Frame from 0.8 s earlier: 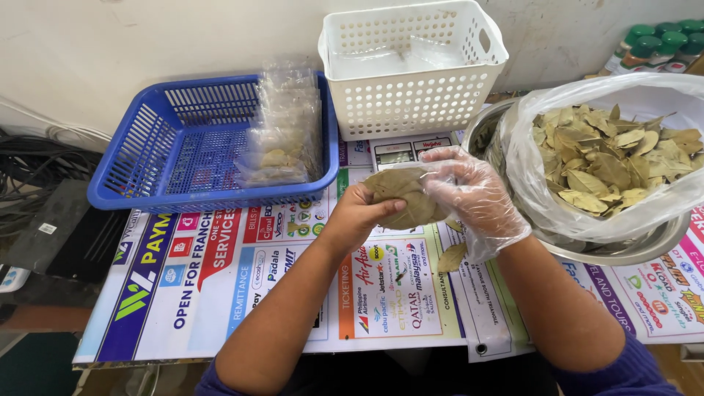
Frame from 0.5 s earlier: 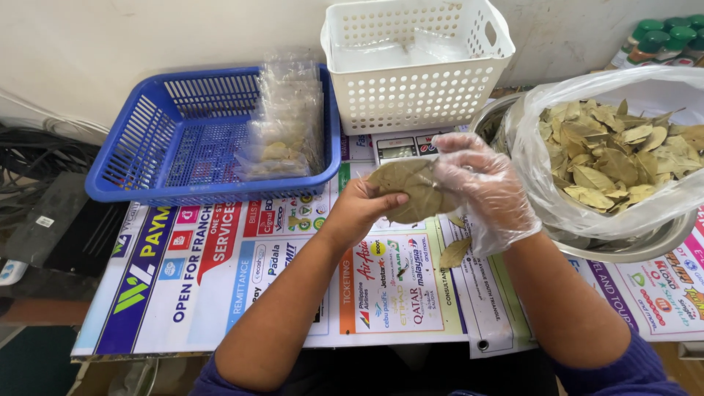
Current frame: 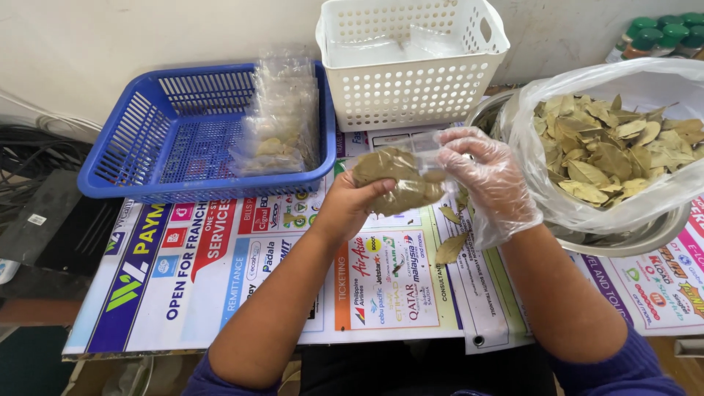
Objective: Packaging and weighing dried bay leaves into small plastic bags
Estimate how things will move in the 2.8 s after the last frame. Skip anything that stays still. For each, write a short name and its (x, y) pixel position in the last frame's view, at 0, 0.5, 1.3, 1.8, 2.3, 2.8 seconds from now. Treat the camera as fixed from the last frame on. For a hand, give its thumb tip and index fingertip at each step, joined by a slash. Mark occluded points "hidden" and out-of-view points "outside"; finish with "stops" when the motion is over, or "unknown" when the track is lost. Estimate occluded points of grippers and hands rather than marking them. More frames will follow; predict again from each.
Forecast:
small clear plastic bag of bay leaves: (400, 178) (390, 168) (393, 160) (267, 154) (273, 147) (281, 146)
left hand: (399, 182)/(399, 164) (391, 173)/(388, 153) (399, 188)/(393, 158) (258, 170)/(250, 148) (262, 165)/(246, 136) (253, 161)/(246, 160)
right hand: (436, 155)/(439, 161) (431, 154)/(426, 166) (435, 163)/(435, 146) (436, 155)/(434, 141) (428, 159)/(424, 146) (424, 162)/(421, 151)

